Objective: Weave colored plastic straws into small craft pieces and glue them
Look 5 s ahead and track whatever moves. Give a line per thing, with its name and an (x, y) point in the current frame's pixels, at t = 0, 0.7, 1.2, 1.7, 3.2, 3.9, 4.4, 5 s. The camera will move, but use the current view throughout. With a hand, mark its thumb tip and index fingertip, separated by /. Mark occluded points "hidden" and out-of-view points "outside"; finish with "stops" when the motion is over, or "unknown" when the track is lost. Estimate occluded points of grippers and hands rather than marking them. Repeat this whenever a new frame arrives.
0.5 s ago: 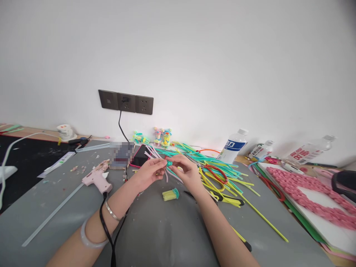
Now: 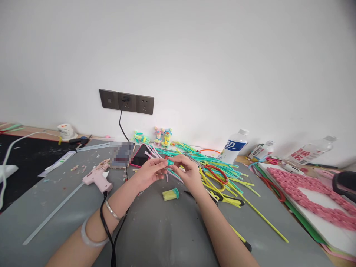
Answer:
small teal coiled cap: (170, 163) (170, 164) (171, 164) (170, 166) (172, 173) (182, 156) (178, 158) (177, 158)
yellow woven craft piece with teal rim: (170, 194) (170, 194) (170, 194) (170, 194) (172, 192) (168, 164) (168, 164) (169, 167)
left hand: (169, 163)/(169, 165) (170, 164)/(170, 164) (170, 161)/(171, 164) (169, 161)/(172, 163) (173, 198)/(174, 190) (169, 162)/(172, 160) (169, 163)/(171, 159) (170, 165)/(172, 162)
right hand: (170, 165)/(168, 161) (170, 168)/(169, 162) (169, 167)/(171, 165) (170, 171)/(168, 161) (173, 175)/(171, 172) (181, 157)/(181, 155) (177, 160)/(177, 157) (178, 160)/(176, 158)

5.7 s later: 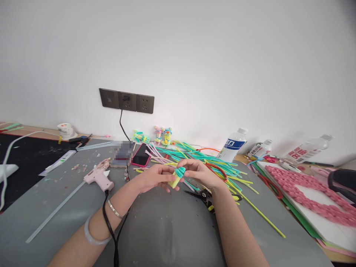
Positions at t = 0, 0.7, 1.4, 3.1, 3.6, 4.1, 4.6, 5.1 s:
small teal coiled cap: (181, 171) (181, 173) (179, 172) (171, 185) stops
yellow woven craft piece with teal rim: (176, 179) (175, 183) (175, 182) (163, 163) (162, 161) (162, 160) stops
pink hot glue gun: (98, 175) (98, 175) (98, 175) (93, 176) (99, 161) (174, 150) (191, 166) (184, 168)
left hand: (178, 178)/(182, 177) (178, 182)/(183, 179) (178, 180)/(181, 177) (169, 166)/(165, 162) unknown
right hand: (184, 174)/(178, 169) (183, 177)/(177, 171) (182, 175)/(178, 170) (90, 189)/(104, 164) (106, 170)/(110, 158) (178, 160)/(166, 172) (191, 172)/(181, 173) (184, 176)/(176, 177)

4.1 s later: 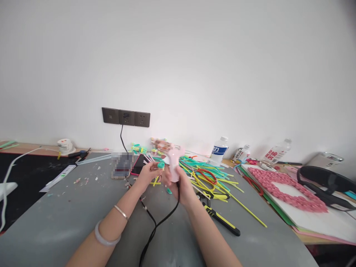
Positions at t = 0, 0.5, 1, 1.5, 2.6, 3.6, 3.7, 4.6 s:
pink hot glue gun: (171, 156) (186, 170) (180, 172) stops
right hand: (174, 165)/(166, 176) (186, 176)/(178, 178) (180, 180)/(173, 182) stops

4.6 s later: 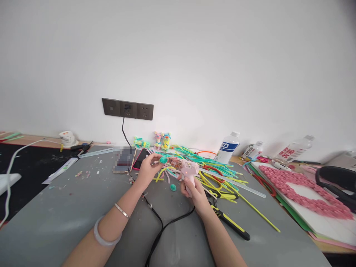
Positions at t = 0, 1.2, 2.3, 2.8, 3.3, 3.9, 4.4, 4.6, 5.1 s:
small teal coiled cap: (174, 187) (174, 187) (174, 187) (174, 187) (174, 187) (174, 187) (172, 187) (171, 182) (178, 168)
yellow woven craft piece with teal rim: (162, 161) (162, 160) (162, 160) (161, 159) (165, 164) (164, 163) (163, 162) (165, 164) (171, 171)
pink hot glue gun: (186, 168) (186, 169) (185, 169) (192, 166) (95, 166) (80, 193) stops
left hand: (166, 162)/(163, 160) (165, 162)/(163, 160) (164, 161)/(162, 159) (163, 161)/(162, 158) (167, 167)/(166, 164) (167, 166)/(165, 164) (167, 166)/(164, 162) (168, 166)/(167, 163) (173, 174)/(173, 170)
right hand: (185, 176)/(179, 180) (184, 178)/(178, 180) (183, 178)/(179, 181) (191, 173)/(188, 182) (97, 176)/(109, 158) (117, 201)/(124, 200) (174, 192)/(170, 188) (173, 186)/(171, 183) (180, 166)/(179, 164)

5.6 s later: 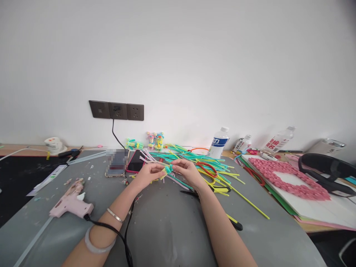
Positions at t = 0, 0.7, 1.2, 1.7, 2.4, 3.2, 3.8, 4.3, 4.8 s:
left hand: (167, 173)/(167, 170) (167, 173)/(167, 171) (168, 173)/(163, 169) (170, 176)/(160, 174) stops
right hand: (173, 167)/(172, 165) (171, 168)/(171, 167) (172, 161)/(171, 162) (168, 165)/(166, 163) (169, 166)/(168, 166) (170, 165)/(170, 167) (179, 160)/(171, 162) (174, 163)/(165, 165) (174, 163)/(164, 161)

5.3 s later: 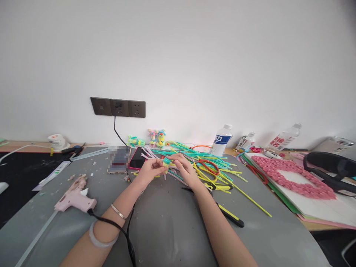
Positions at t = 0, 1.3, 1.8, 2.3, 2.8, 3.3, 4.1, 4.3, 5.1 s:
small teal coiled cap: (167, 161) (166, 160) (160, 153) (151, 145) (169, 166) (174, 185) stops
yellow woven craft piece with teal rim: (165, 167) (163, 165) (158, 159) (152, 153) (168, 174) (169, 192) stops
teal pipe cleaner straw: hidden hidden hidden hidden (190, 165) (195, 168) (180, 160) (181, 160) (184, 161)
left hand: (170, 169)/(162, 168) (166, 163)/(160, 162) (163, 159)/(156, 155) (152, 152)/(147, 149) (170, 173)/(167, 162) (174, 192)/(174, 178) (171, 173)/(172, 167) (168, 168)/(162, 164) (170, 166)/(167, 170)
right hand: (176, 161)/(165, 159) (173, 162)/(166, 158) (181, 157)/(177, 153) (172, 172)/(169, 170) (194, 151)/(193, 155) (192, 150)/(187, 153) (183, 154)/(182, 158) (172, 161)/(173, 164) (174, 160)/(173, 163)

